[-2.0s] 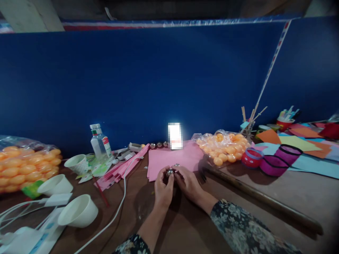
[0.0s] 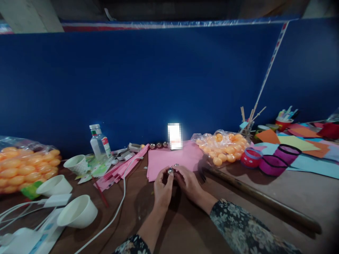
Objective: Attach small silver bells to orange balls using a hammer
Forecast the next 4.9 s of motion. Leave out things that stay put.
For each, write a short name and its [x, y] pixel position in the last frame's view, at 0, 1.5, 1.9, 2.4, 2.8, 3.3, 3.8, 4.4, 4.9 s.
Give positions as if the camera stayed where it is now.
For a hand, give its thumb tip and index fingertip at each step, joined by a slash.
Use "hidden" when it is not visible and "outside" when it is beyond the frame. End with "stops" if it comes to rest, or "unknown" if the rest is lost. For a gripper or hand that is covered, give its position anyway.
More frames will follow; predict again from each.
shiny silver bell: [171, 171] [172, 172] [172, 173] [172, 172] [172, 172] [172, 171] [172, 174] [172, 179] [174, 177]
right hand: [177, 174]/[171, 168] [174, 178]/[170, 167] [174, 179]/[171, 169] [178, 179]/[171, 168] [177, 179]/[170, 167] [178, 178]/[171, 168] [175, 180]/[169, 168] [172, 185]/[166, 171] [174, 182]/[169, 172]

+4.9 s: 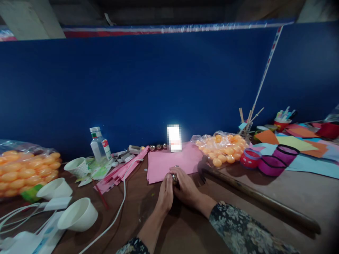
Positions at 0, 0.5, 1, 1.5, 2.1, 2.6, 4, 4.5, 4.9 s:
shiny silver bell: [174, 179] [180, 172] [181, 175] [180, 172] [183, 175] [181, 179] [176, 173] [180, 177] [182, 177]
right hand: [174, 184]/[169, 174] [178, 175]/[178, 164] [176, 175]/[176, 176] [178, 175]/[176, 165] [178, 175]/[177, 174] [176, 177]/[175, 179] [174, 178]/[174, 167] [171, 184]/[175, 165] [172, 181]/[174, 176]

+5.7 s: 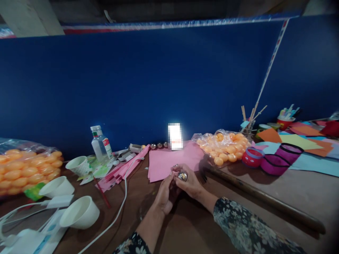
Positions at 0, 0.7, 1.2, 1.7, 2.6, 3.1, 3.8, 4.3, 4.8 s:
shiny silver bell: [182, 176] [181, 179] [168, 171] [169, 171] [171, 173] [170, 173] [163, 173] stops
left hand: [174, 173]/[179, 172] [177, 177]/[178, 171] [166, 169]/[166, 166] [165, 171]/[165, 166] [169, 171]/[168, 166] [168, 171]/[168, 167] [163, 171]/[164, 169] stops
right hand: [174, 178]/[175, 171] [174, 182]/[174, 177] [179, 176]/[179, 159] [182, 167]/[182, 168] [181, 164]/[181, 165] [181, 164]/[181, 166] [174, 169]/[173, 168] [186, 165]/[186, 163] [184, 162]/[182, 163]

